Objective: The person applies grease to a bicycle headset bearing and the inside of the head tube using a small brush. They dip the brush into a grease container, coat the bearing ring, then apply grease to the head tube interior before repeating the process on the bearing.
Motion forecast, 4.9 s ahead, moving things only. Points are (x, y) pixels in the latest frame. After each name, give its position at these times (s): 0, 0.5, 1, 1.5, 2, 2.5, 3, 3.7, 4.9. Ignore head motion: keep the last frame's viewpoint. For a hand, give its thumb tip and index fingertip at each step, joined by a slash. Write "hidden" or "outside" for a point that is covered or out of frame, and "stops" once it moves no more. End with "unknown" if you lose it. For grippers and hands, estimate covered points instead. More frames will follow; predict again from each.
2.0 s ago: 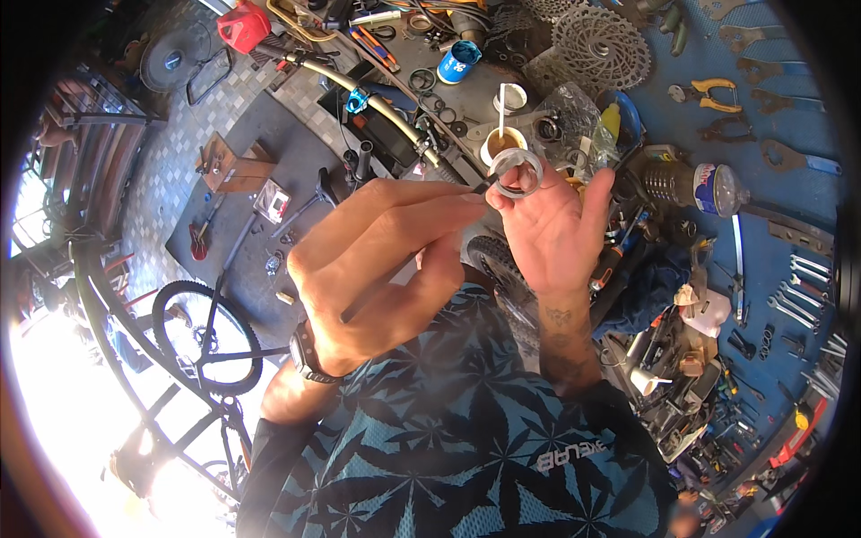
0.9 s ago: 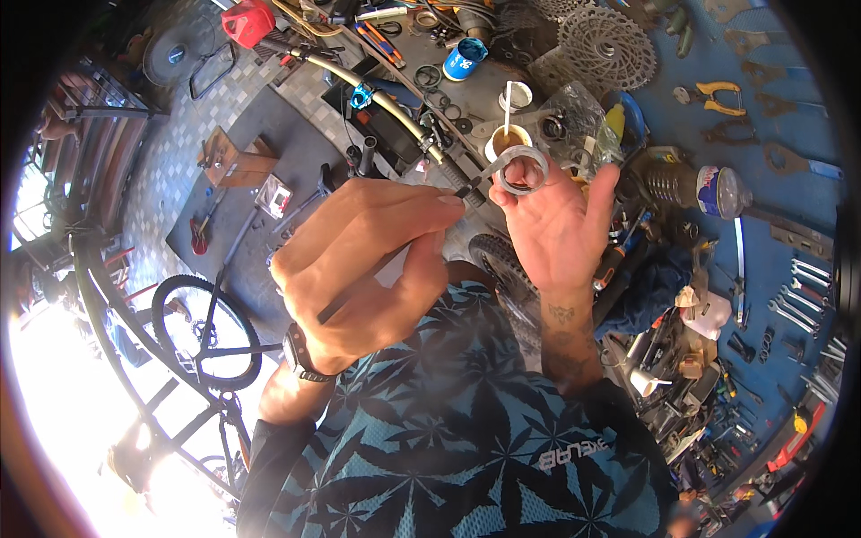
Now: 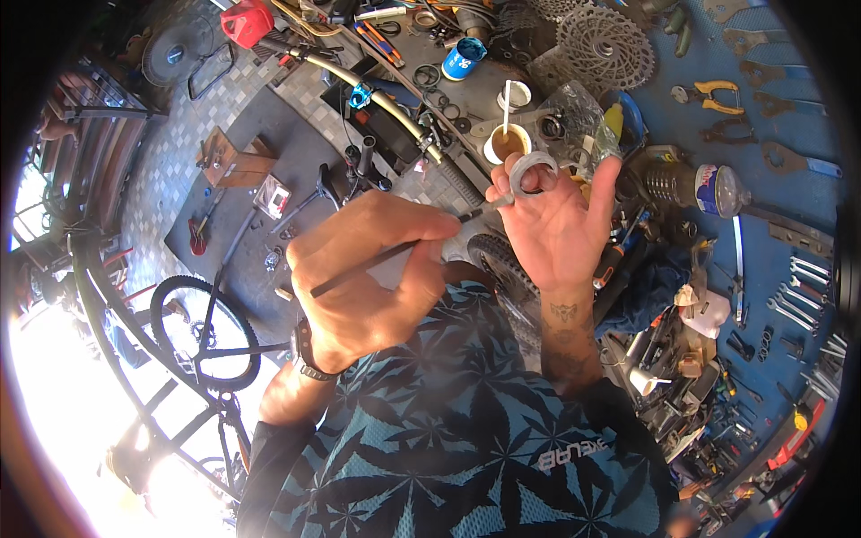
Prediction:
thin black brush: (410, 243) (413, 242) (425, 251) (386, 240) (392, 221) (376, 217) (402, 247) (405, 258) hidden
silver headset bearing ring: (534, 175) (530, 168) (519, 161) (518, 160) (511, 172) (513, 175) (518, 170) (542, 191) (145, 181)
left hand: (426, 249)/(441, 228) (425, 238)/(445, 220) (439, 237)/(463, 218) (413, 233)/(426, 213) (407, 218)/(420, 194) (396, 223)/(402, 195) (413, 246)/(425, 226) (424, 269)/(434, 241) (135, 318)/(130, 304)
right hand: (620, 162)/(541, 185) (623, 167)/(543, 168) (616, 169)/(525, 158) (613, 172)/(523, 157) (604, 174)/(518, 169) (613, 173)/(520, 173) (609, 165)/(527, 164) (600, 145)/(561, 199) (165, 191)/(160, 165)

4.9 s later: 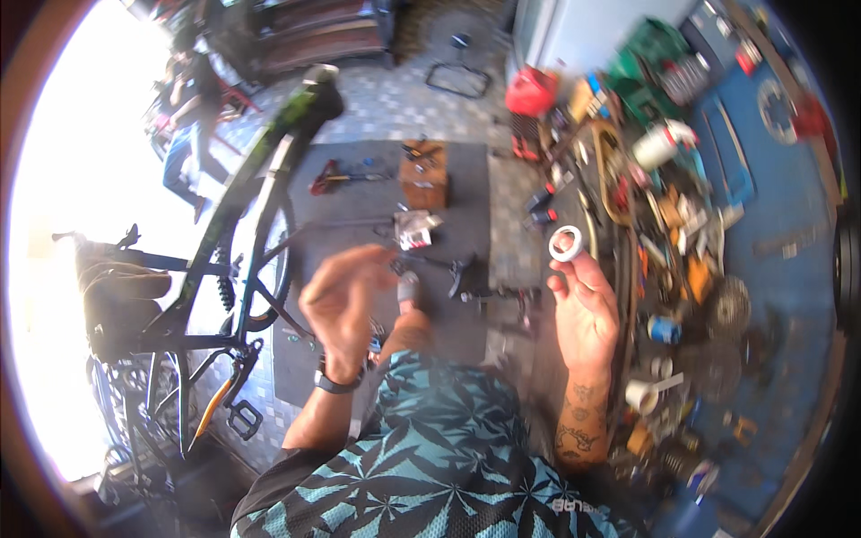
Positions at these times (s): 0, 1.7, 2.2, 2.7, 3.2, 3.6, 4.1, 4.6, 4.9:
thin black brush: hidden (335, 223) (334, 215) (339, 215) (369, 195) (476, 257) (535, 299) (682, 411) (648, 408)
silver headset bearing ring: (565, 243) (328, 81) (330, 75) (323, 71) stops
small round grease jar: (661, 367) (661, 367) (661, 367) (661, 367) (661, 367) (661, 367) (664, 366) (704, 415) (696, 407)
left hand: (364, 269)/(372, 250) (335, 226)/(344, 217) (335, 217)/(344, 208) (337, 218)/(347, 210) (378, 192)/(387, 191) (473, 253)/(475, 249) (545, 302)/(542, 290) (657, 414)/(683, 420) (657, 398)/(679, 404)
right hand: (585, 289)/(569, 240) (349, 90)/(339, 82) (341, 78)/(349, 76) (365, 56)/(367, 55) (577, 375)/(570, 382) (620, 426)/(627, 425) (649, 365)/(670, 358) (667, 408)/(714, 393) (656, 406)/(709, 385)

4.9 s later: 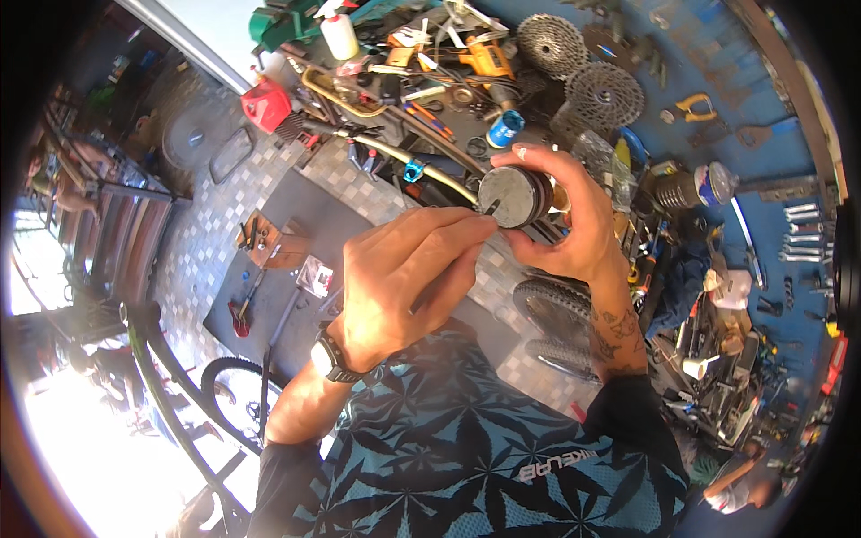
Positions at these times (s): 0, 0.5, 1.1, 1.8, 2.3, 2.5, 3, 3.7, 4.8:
thin black brush: (451, 266) (90, 346) (111, 328) (106, 327) (102, 329) (99, 329) stops
small round grease jar: (513, 196) (331, 240) (203, 303) (189, 300) (190, 291) stops
left hand: (462, 240)/(487, 219) (88, 358)/(88, 345) (111, 331)/(113, 321) (109, 329)/(109, 321) (105, 330)/(106, 322) (103, 330)/(104, 322) (102, 330)/(105, 326) (102, 318)/(103, 311) (102, 322)/(106, 314)
right hand: (511, 227)/(522, 148) (362, 250)/(363, 186) (239, 309)/(238, 250) (224, 304)/(218, 251) (224, 297)/(219, 246) stops

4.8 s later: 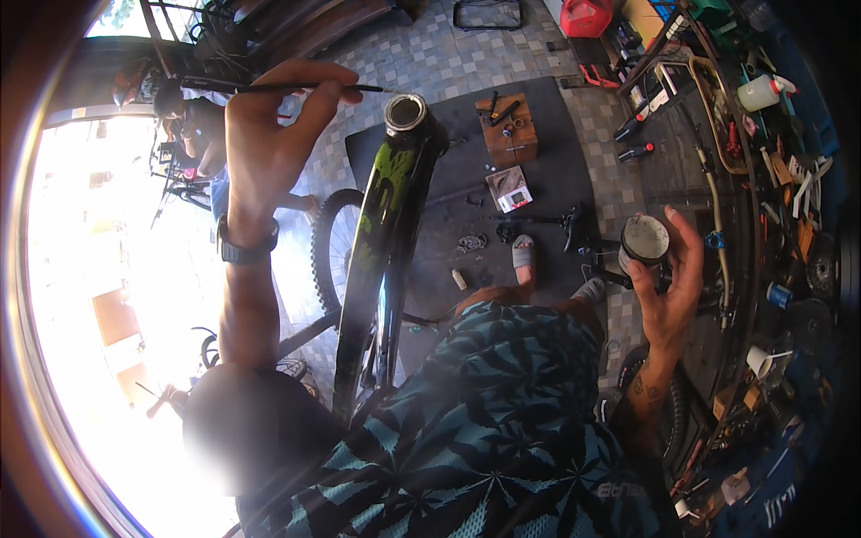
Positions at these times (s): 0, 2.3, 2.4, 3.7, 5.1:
thin black brush: (320, 85) (309, 123) (308, 122) (306, 119) (331, 93)
small round grease jar: (644, 241) (534, 199) (534, 199) (540, 198) (555, 201)
left hand: (332, 89)/(351, 81) (319, 123)/(335, 115) (311, 120)/(327, 114) (315, 124)/(331, 109) (343, 93)/(357, 90)
right hand: (630, 261)/(672, 210) (520, 235)/(554, 149) unknown

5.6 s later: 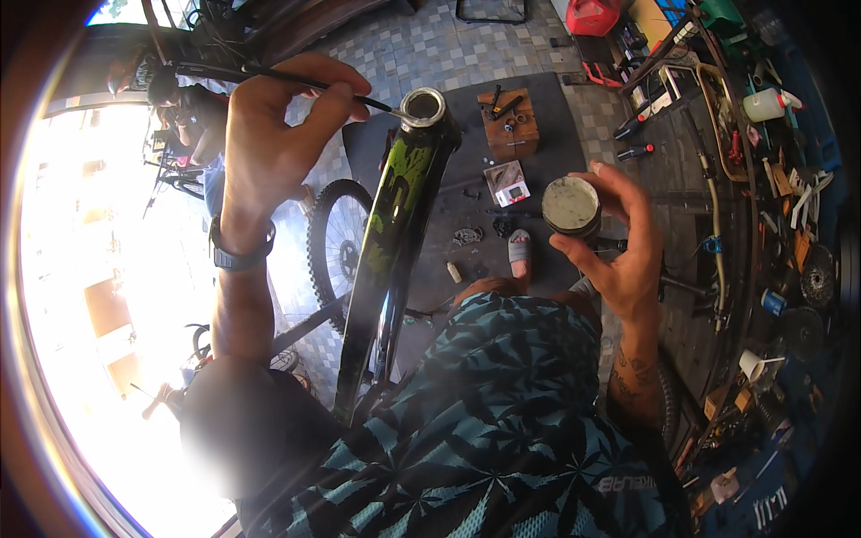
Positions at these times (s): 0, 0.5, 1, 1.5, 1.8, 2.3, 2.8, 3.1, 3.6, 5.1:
thin black brush: (332, 87) (355, 66) (346, 68) (345, 92) (353, 70) (337, 87) (341, 85) (321, 87) (330, 75) (355, 77)
small round grease jar: (572, 207) (575, 208) (577, 209) (575, 210) (579, 211) (576, 211) (581, 215) (575, 217) (579, 215) (592, 224)
left hand: (342, 91)/(358, 90) (367, 71)/(380, 69) (360, 72)/(377, 67) (357, 95)/(374, 91) (365, 77)/(380, 72) (348, 89)/(358, 78) (343, 94)/(363, 86) (331, 87)/(343, 83) (332, 69)/(341, 70) (365, 89)/(376, 83)
right hand: (552, 242)/(596, 164) (555, 243)/(601, 165) (558, 243)/(604, 168) (555, 244)/(601, 167) (559, 246)/(605, 169) (557, 244)/(603, 169) (560, 249)/(605, 174) (554, 250)/(597, 179) (556, 248)/(603, 175) (571, 256)/(618, 185)

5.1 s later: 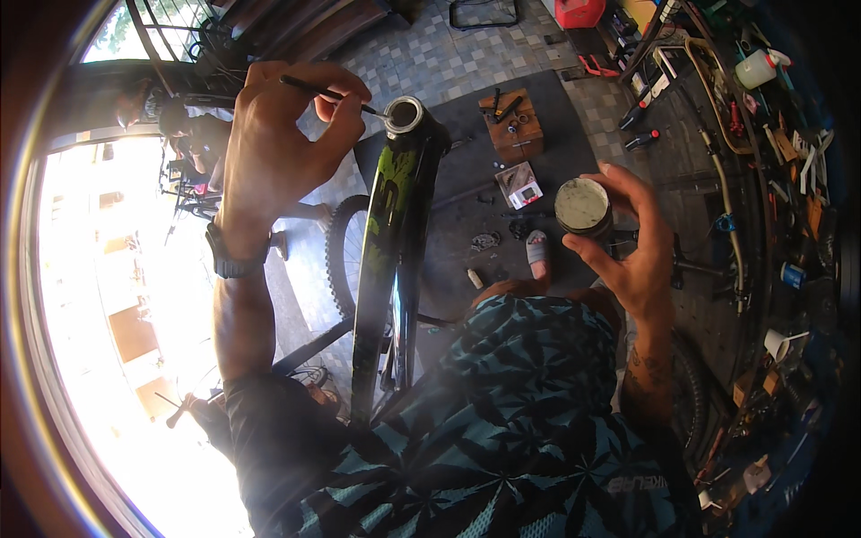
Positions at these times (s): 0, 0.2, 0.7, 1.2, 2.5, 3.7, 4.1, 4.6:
thin black brush: (336, 95) (348, 92) (372, 115) (352, 119) (342, 84) (611, 266) (659, 317) (510, 321)
small round grease jar: (583, 207) (584, 208) (583, 209) (583, 209) (586, 210) (650, 256) (696, 319) (551, 295)
left hand: (346, 105)/(355, 99) (356, 101)/(367, 93) (347, 128)/(374, 120) (368, 112)/(380, 105) (340, 73)/(352, 81) (372, 163)/(401, 104) (689, 348)/(687, 278) (574, 313)/(539, 273)
right hand: (566, 242)/(603, 165) (567, 243)/(606, 166) (570, 243)/(607, 166) (566, 243)/(607, 165) (572, 240)/(608, 168) (632, 288)/(676, 214) (673, 341)/(715, 279) (586, 298)/(583, 243)

